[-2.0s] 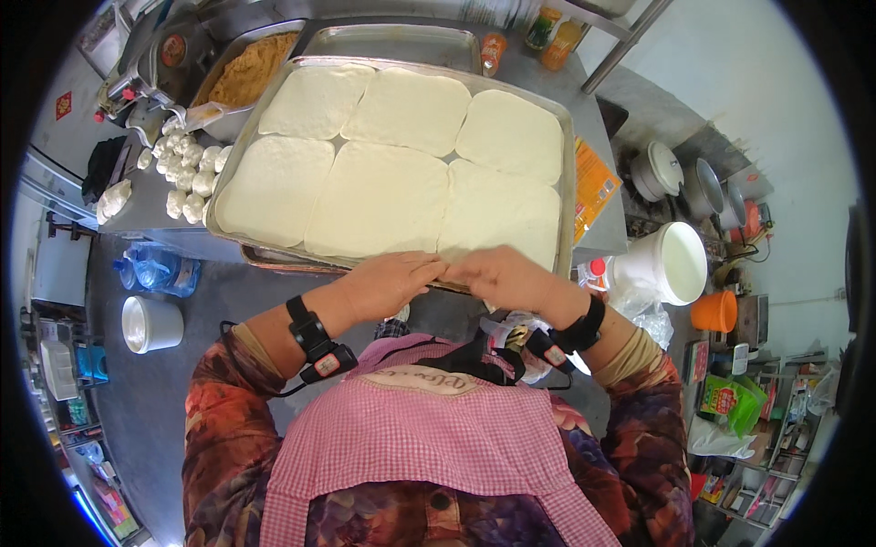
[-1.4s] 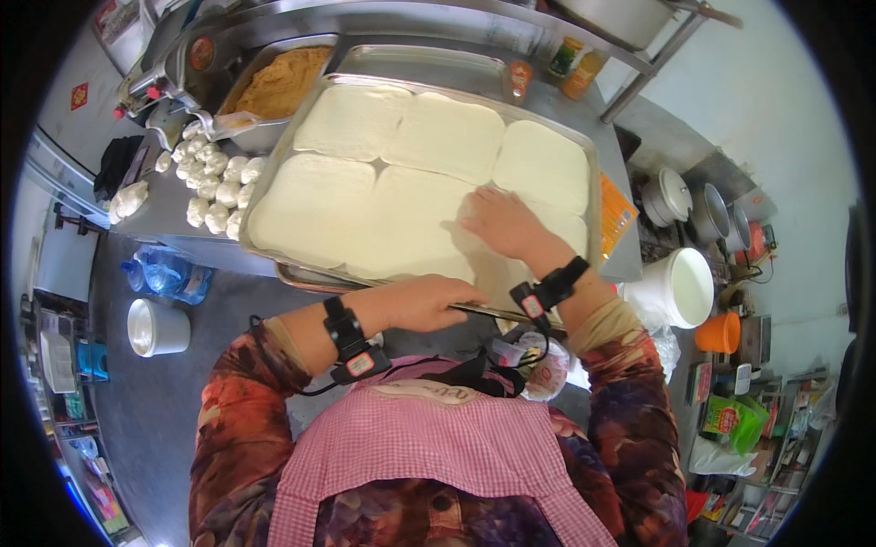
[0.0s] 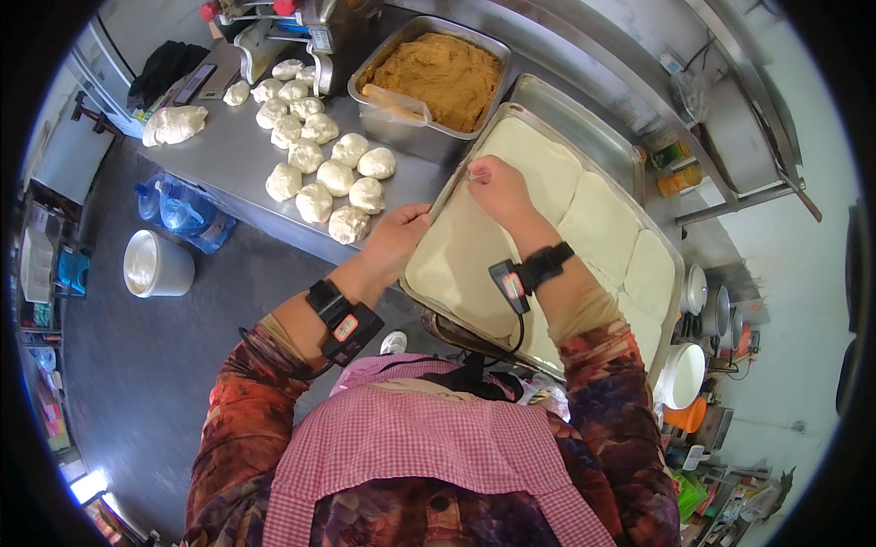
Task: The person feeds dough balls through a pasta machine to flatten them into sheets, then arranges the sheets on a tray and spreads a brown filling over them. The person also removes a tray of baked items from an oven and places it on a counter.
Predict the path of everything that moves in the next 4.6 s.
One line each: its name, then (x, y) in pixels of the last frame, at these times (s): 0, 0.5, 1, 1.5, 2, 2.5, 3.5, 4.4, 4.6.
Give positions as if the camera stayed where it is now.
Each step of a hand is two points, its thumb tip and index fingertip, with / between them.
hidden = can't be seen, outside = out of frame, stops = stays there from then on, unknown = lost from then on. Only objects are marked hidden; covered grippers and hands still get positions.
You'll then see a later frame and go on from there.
large metal tray of dough sheets: (550, 249) (549, 245) (557, 251) (556, 251) (558, 254) (567, 253) (566, 251) (573, 254) (577, 251)
left hand: (431, 213)/(441, 214) (430, 215)/(437, 214) (427, 216)/(433, 214) (428, 213)/(433, 208) (426, 212)/(431, 208) (423, 210)/(428, 206) (431, 203)/(433, 198) (447, 227)/(454, 221) (451, 231)/(457, 222)
right hand: (469, 186)/(472, 173) (486, 215)/(492, 183) (543, 268)/(548, 241) (432, 293)/(421, 276) (460, 306)/(441, 292) (521, 296)/(515, 271) (520, 348)/(522, 321) (522, 159)/(523, 137) (520, 152)/(522, 135)

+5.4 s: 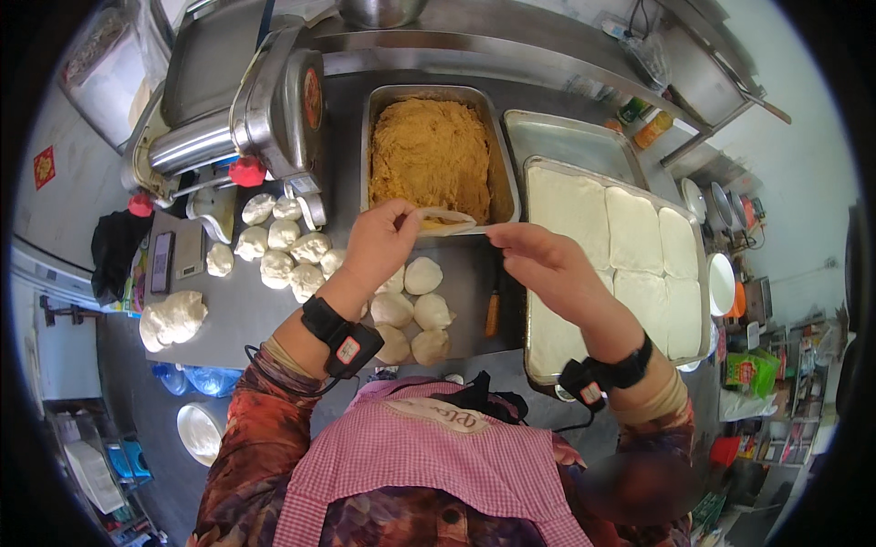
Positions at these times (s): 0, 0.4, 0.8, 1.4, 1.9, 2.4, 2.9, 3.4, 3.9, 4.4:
clear plastic glove: (441, 219) (449, 204) (453, 206) (459, 208) (467, 206) (470, 210) (471, 220) (459, 210) (471, 210) (471, 224)
left hand: (419, 219)/(414, 220) (439, 195)/(440, 199) (473, 169)/(476, 177) (357, 212)/(362, 217) (365, 226)/(370, 232) (382, 234)/(377, 235) stops
right hand: (508, 263)/(490, 236) (420, 217)/(420, 214) (428, 214)/(424, 207) (427, 198)/(428, 217) (446, 227)/(434, 221) (450, 231)/(437, 215) (452, 235)/(441, 232) (438, 226)/(425, 212) (443, 228)/(440, 212) (452, 240)/(443, 226)

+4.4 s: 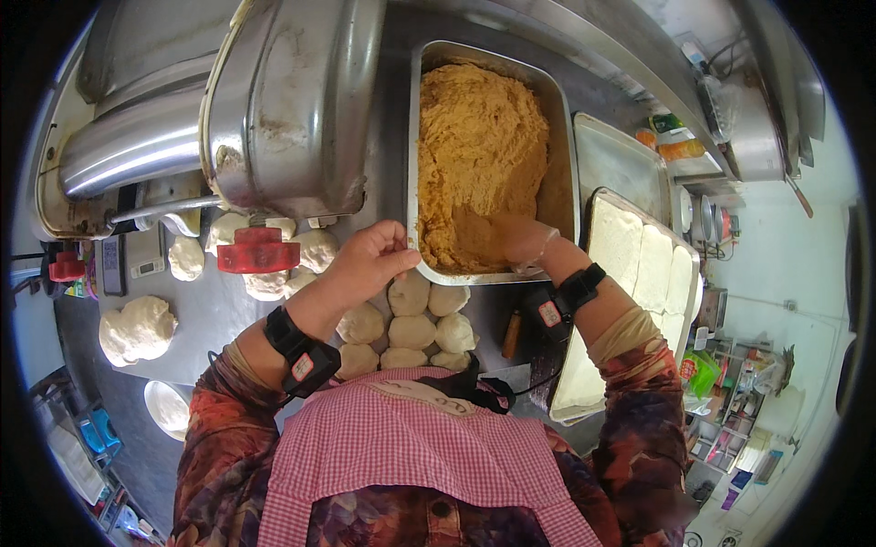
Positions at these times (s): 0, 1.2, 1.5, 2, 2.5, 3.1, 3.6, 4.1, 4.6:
large metal tray of dough sheets: (638, 293) (638, 293) (638, 293) (638, 293) (616, 302) (616, 313) (621, 313) (627, 307) (627, 307)
clear plastic glove: (509, 238) (502, 239) (522, 233) (646, 308) (685, 340) (627, 279) (641, 326) (611, 338) (628, 323)
handful of brown filling: hidden (470, 244) (489, 246) (613, 276) (686, 315) (635, 262) (632, 320) (615, 319) (615, 318)
left hand: (419, 254)/(409, 254) (418, 252)/(409, 244) (417, 248)/(411, 240) (413, 263)/(412, 276) (539, 351)/(543, 326) (527, 367)/(534, 345) (530, 364)/(530, 344) (521, 355)/(512, 336) (515, 354)/(513, 337)
right hand: (485, 254)/(472, 229) (474, 257)/(461, 243) (483, 254)/(462, 252) (662, 270)/(620, 232) (701, 314)/(695, 296) (617, 276)/(618, 263) (616, 324)/(616, 315) (606, 331)/(604, 320) (612, 331)/(610, 326)

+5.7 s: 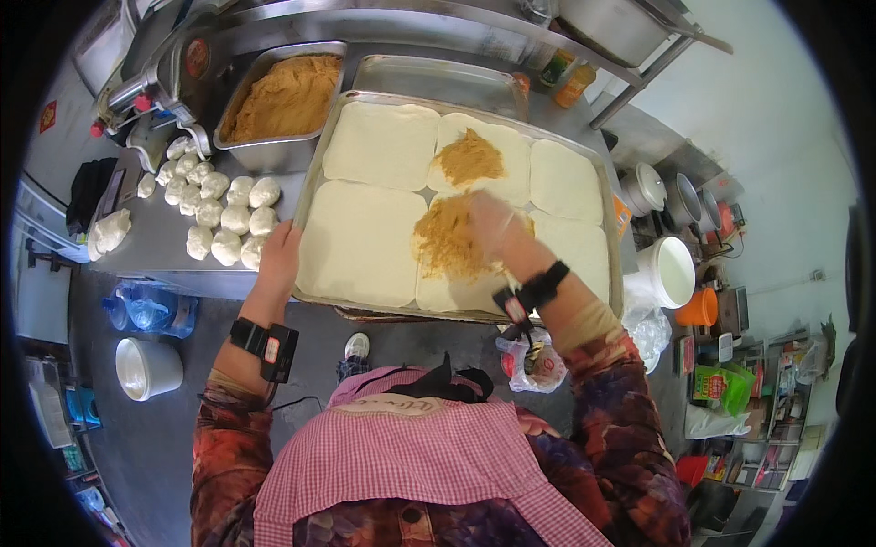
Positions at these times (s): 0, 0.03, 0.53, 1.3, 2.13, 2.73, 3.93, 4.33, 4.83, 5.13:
large metal tray of dough sheets: (460, 200) (460, 199) (460, 201) (462, 207) (465, 205) (456, 198) (467, 197) (474, 202) (484, 202) (478, 206)
clear plastic glove: (490, 219) (491, 215) (542, 257) (477, 212) (505, 268) (506, 274) (590, 240) (545, 190) (561, 232) hidden
handful of brown filling: (454, 235) (455, 234) (475, 240) (454, 251) (467, 249) (468, 250) (476, 251) stops
left hand: (296, 230)/(305, 224) (296, 229)/(305, 223) (299, 227)/(303, 221) (296, 226)/(302, 221) (296, 224)/(301, 219) (299, 231)/(308, 225) (288, 237)/(293, 227) (280, 239)/(283, 229) (284, 235)/(288, 227) (288, 232)/(294, 227)
right hand: (450, 249)/(450, 246) (450, 246)/(449, 243) (512, 260)/(514, 256) (460, 233)/(459, 234) (492, 268)/(487, 266) (497, 268)/(490, 257) (560, 243)/(560, 238) (528, 173)/(533, 159) (545, 236)/(544, 216) (595, 281)/(588, 272)

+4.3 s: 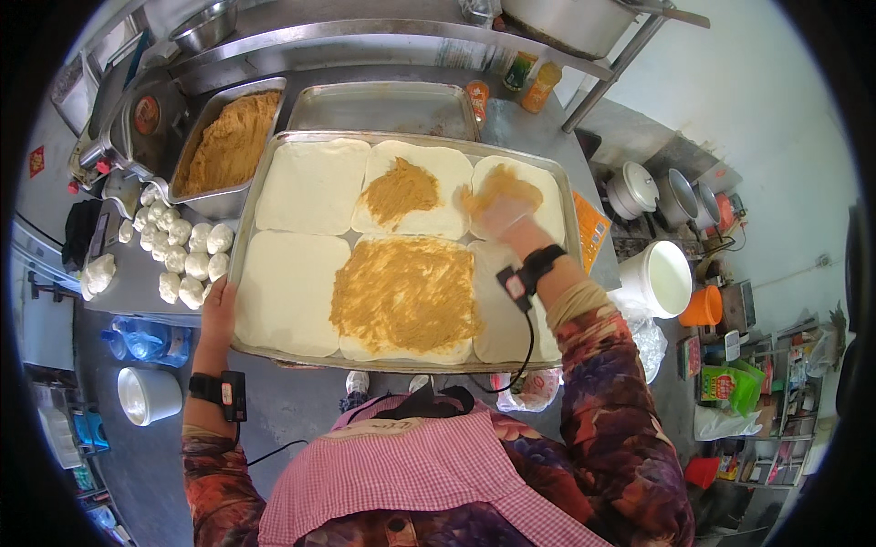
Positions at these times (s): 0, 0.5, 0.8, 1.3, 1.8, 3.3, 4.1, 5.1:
large metal tray of dough sheets: (402, 241) (406, 242) (397, 248) (428, 305) (516, 484) hidden hidden hidden
clear plastic glove: (498, 212) (514, 260) hidden hidden hidden hidden hidden hidden
left hand: (232, 285)/(236, 275) (233, 282)/(239, 273) (237, 279)/(245, 272) (254, 287)/(259, 268) (501, 518)/(489, 523) outside outside outside
right hand: (476, 196)/(484, 179) (495, 265)/(494, 243) (548, 317)/(543, 305) (551, 542)/(561, 533) outside unknown

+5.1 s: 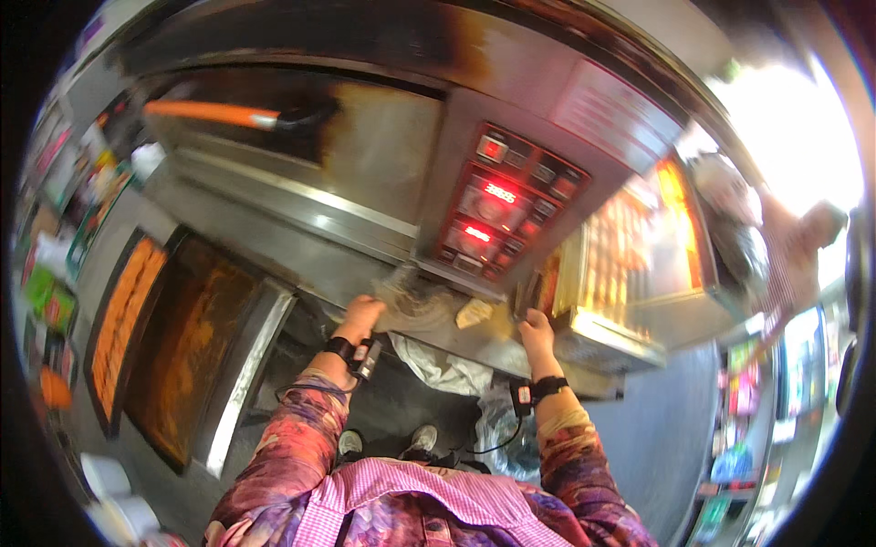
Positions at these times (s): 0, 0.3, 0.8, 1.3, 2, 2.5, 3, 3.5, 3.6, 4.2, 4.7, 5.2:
gray oven mitt: (413, 304) (354, 317) (218, 239) (245, 136) (230, 323) (165, 263) (339, 115) (286, 153) (255, 188) (149, 459) (205, 388) (94, 470)
metal tongs: hidden (532, 286) (537, 307) (548, 351) (552, 358) (558, 359) (559, 380) (537, 380) (534, 378) (442, 400) (371, 428) (280, 397)
oven door with orange handle: (281, 148) (281, 148) (281, 148) (249, 134) (234, 202) (224, 210) stops
black baking tray with oval molds: hidden hidden hidden hidden (345, 113) (345, 113) (350, 108) (315, 131) (298, 152) (231, 269) (252, 245) (169, 346)
left hand: (382, 305)/(378, 307) (334, 327)/(344, 311) (240, 257)/(251, 236) (269, 137)/(282, 133) (262, 284)/(269, 277) (239, 233)/(226, 207) (362, 146)/(361, 130) (317, 193)/(324, 179) (294, 218)/(299, 203) (197, 401)/(185, 380) (250, 383)/(260, 370) (122, 426)/(140, 410)
right hand: (522, 322)/(528, 311) (513, 303)/(526, 286) (525, 324)/(529, 328) (551, 405)/(550, 390) (568, 432)/(557, 410) (538, 437)/(539, 418) (533, 449)/(537, 434) (517, 450)/(522, 426) (515, 452)/(520, 422) (466, 474)/(456, 444) (379, 495)/(378, 466) (289, 449)/(292, 428)

